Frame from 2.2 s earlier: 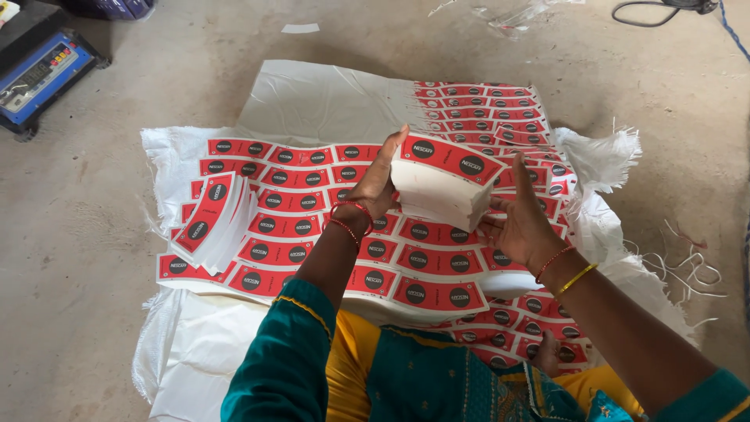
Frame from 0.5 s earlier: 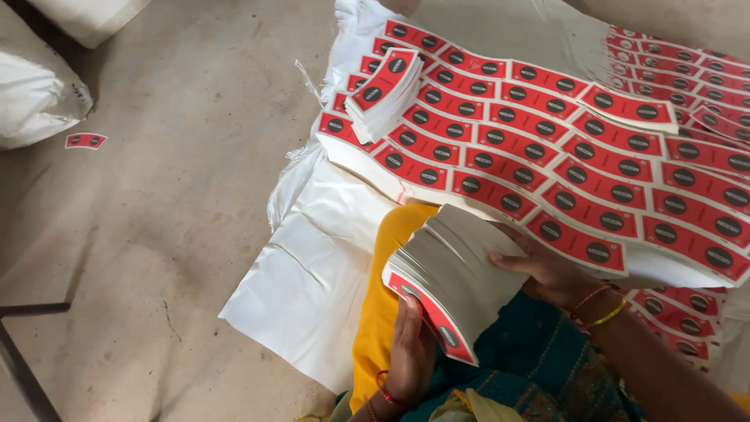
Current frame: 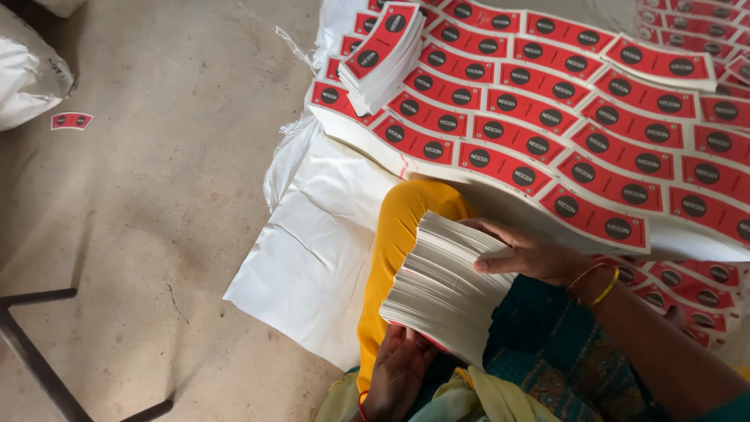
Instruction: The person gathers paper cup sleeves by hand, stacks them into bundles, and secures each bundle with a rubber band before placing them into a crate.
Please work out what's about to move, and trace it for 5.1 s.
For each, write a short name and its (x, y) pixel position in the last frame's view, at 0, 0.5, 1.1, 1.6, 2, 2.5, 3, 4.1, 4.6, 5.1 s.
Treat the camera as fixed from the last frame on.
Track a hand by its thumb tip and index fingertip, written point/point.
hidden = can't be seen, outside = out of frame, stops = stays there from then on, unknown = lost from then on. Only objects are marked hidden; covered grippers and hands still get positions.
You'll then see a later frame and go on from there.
stack of red paper cup sleeves: (445, 287) (431, 273) (420, 276) (437, 282) (435, 278) (431, 249) (425, 256) (428, 257) (423, 259) (414, 253)
left hand: (410, 330)/(420, 300) (401, 324)/(408, 291) (391, 325)/(364, 299) (392, 329)/(438, 225) (385, 328)/(447, 233) (403, 316)/(423, 215) (408, 326)/(421, 218) (418, 325)/(424, 217) (429, 328)/(427, 219) (434, 320)/(421, 214)
right hand: (476, 262)/(460, 220) (456, 247)/(433, 206) (434, 253)/(424, 209) (441, 256)/(430, 213) (440, 328)/(454, 236) (455, 310)/(452, 251) (500, 255)/(465, 214) (509, 270)/(479, 230) (438, 266)/(466, 206) (410, 280)/(434, 218)

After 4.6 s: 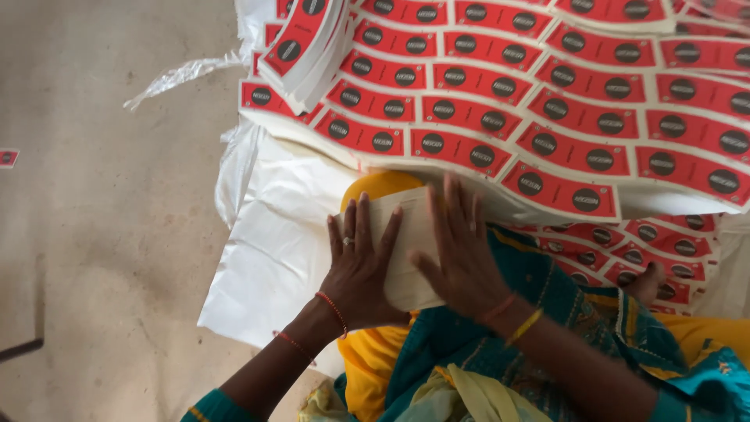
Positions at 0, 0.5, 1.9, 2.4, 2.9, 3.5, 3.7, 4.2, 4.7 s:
stack of red paper cup sleeves: (398, 251) (388, 246) hidden hidden (398, 251) (392, 257) (391, 255) (393, 254) (381, 251)
red rubber band: hidden hidden hidden hidden hidden (595, 379) (578, 362) (494, 333) (415, 307)
right hand: (413, 258)/(436, 189) (387, 275)/(405, 206) outside outside (712, 406)/(706, 409) (590, 355)/(595, 366) (589, 354)/(592, 362) (567, 402)/(561, 401) (410, 334)/(413, 283)

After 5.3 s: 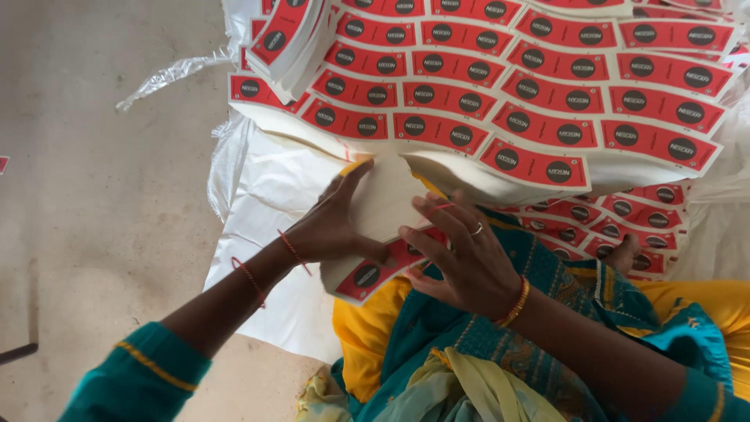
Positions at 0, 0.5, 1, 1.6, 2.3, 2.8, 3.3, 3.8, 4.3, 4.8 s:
stack of red paper cup sleeves: (384, 229) (384, 280) (401, 292) (388, 294) (395, 295) (389, 301) (399, 232) (383, 232) (380, 234) (378, 236)
red rubber band: (438, 211) (405, 218) (424, 252) (404, 235) (407, 268) (400, 254) (393, 242) (386, 230) (383, 230) (380, 233)
left hand: (385, 261)/(370, 164) (392, 285)/(406, 229) (397, 315)/(399, 233) (396, 304)/(406, 231) (389, 327)/(395, 238) (327, 355)/(388, 235) (402, 305)/(374, 181) (295, 237)/(298, 196) (282, 244)/(303, 196) (311, 238)/(300, 195)
right hand: (407, 280)/(405, 231) (418, 322)/(378, 255) (441, 332)/(410, 242) (428, 344)/(393, 258) (457, 330)/(426, 218) (454, 294)/(431, 221) (485, 193)/(453, 183) (466, 199)/(444, 166) (461, 192)/(428, 163) (402, 217)/(418, 159)

